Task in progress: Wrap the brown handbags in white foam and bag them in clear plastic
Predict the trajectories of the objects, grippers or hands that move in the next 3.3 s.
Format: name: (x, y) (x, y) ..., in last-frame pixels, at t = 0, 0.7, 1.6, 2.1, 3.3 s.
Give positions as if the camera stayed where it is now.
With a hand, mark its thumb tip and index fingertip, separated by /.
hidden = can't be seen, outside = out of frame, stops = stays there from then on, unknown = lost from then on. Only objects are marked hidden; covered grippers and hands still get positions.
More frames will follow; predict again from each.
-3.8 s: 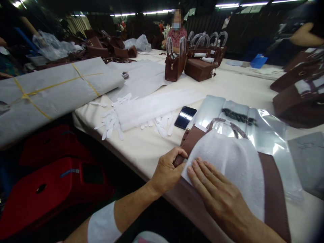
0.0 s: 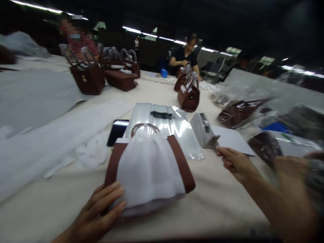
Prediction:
brown handbag: hidden (141, 175) (142, 177) (144, 174) (188, 194)
white foam sheet: hidden (143, 174) (144, 176) (146, 170) (191, 203)
piece of clear tape: (217, 146) (116, 215) (122, 225) hidden hidden
right hand: (215, 150)/(215, 153) (118, 211)/(117, 220) (130, 226)/(133, 228) (118, 230)/(109, 208) (214, 148)/(209, 145)

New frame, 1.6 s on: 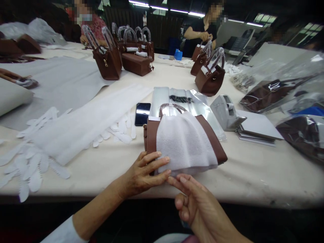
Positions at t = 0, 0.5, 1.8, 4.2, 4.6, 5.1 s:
brown handbag: (182, 143) (179, 145) (201, 154) (212, 151) (211, 153) (228, 148)
white foam sheet: (183, 143) (183, 139) (216, 160) (260, 158) (254, 159) (258, 154)
left hand: (162, 176)/(169, 176) (159, 178)/(167, 180) (153, 194)/(163, 192) (266, 148)/(288, 148) (287, 162)/(276, 159) (218, 142)/(229, 134)
right hand: (179, 176)/(177, 179) (172, 176)/(162, 161) (264, 114)/(255, 113) (316, 135)/(306, 129) (309, 135)/(305, 130) unknown

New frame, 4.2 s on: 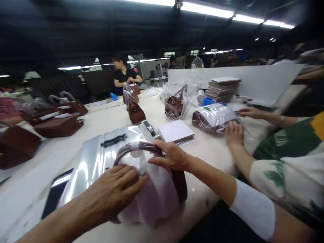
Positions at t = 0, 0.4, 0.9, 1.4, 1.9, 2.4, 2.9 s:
brown handbag: (152, 184) (155, 184) (164, 168) (173, 155) stops
white foam sheet: (149, 192) (158, 189) (165, 179) (171, 170) stops
clear plastic bag: (104, 152) (104, 152) (104, 152) (104, 152) (104, 152) (101, 164) (101, 164)
left hand: (131, 192)/(145, 181) (140, 203)/(136, 203) (99, 210)/(100, 197) (103, 196)/(101, 182) (98, 199)/(99, 190) (83, 203)/(88, 197) (82, 197)/(78, 202)

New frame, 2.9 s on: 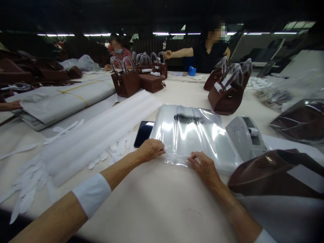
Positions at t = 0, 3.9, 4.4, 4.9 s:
brown handbag: (278, 189) (278, 189) (278, 189) (309, 221)
white foam sheet: (283, 216) (283, 216) (283, 216) outside
clear plastic bag: (188, 134) (185, 135) (191, 131) (195, 139)
left hand: (165, 151)/(160, 152) (221, 172)/(228, 163) (201, 143)/(197, 146) (218, 143)/(206, 141)
right hand: (191, 158)/(190, 160) (168, 130)/(172, 122) outside/(272, 152) outside

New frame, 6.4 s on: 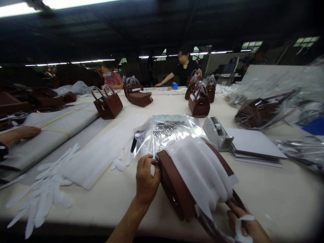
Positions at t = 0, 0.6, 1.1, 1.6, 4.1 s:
brown handbag: (194, 181) (193, 174) (193, 168) hidden (180, 144)
white foam sheet: (200, 172) (195, 168) (198, 165) hidden (180, 142)
clear plastic bag: (170, 135) (175, 131) (184, 133) (176, 138) (175, 137)
white cardboard sheet: (254, 142) (254, 142) (254, 142) (254, 142) (247, 140)
left hand: (158, 164)/(157, 164) (174, 151)/(172, 141) (168, 166)/(164, 155) (160, 173)/(161, 175) (174, 163)/(179, 159)

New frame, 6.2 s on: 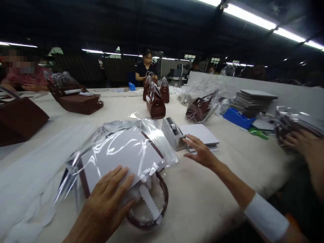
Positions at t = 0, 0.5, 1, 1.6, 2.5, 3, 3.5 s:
brown handbag: (124, 170) (125, 171) (126, 172) (125, 166) (116, 167) (94, 129) (151, 212)
white foam sheet: (134, 191) (141, 188) (147, 185) (131, 160) (124, 163) (117, 118) (182, 166)
clear plastic bag: (119, 159) (120, 160) (120, 162) (118, 163) (111, 163) (92, 138) (150, 216)
white cardboard sheet: (122, 157) (122, 159) (122, 162) (115, 147) (112, 144) hidden hidden
white cardboard sheet: (200, 134) (196, 131) (240, 139) outside (130, 192) (58, 172) hidden
right hand: (185, 156)/(183, 142) (197, 142)/(195, 140) (259, 155)/(261, 143) (191, 221)/(191, 205) (144, 175)/(149, 172) (137, 107)/(147, 122) (188, 97)/(197, 103)

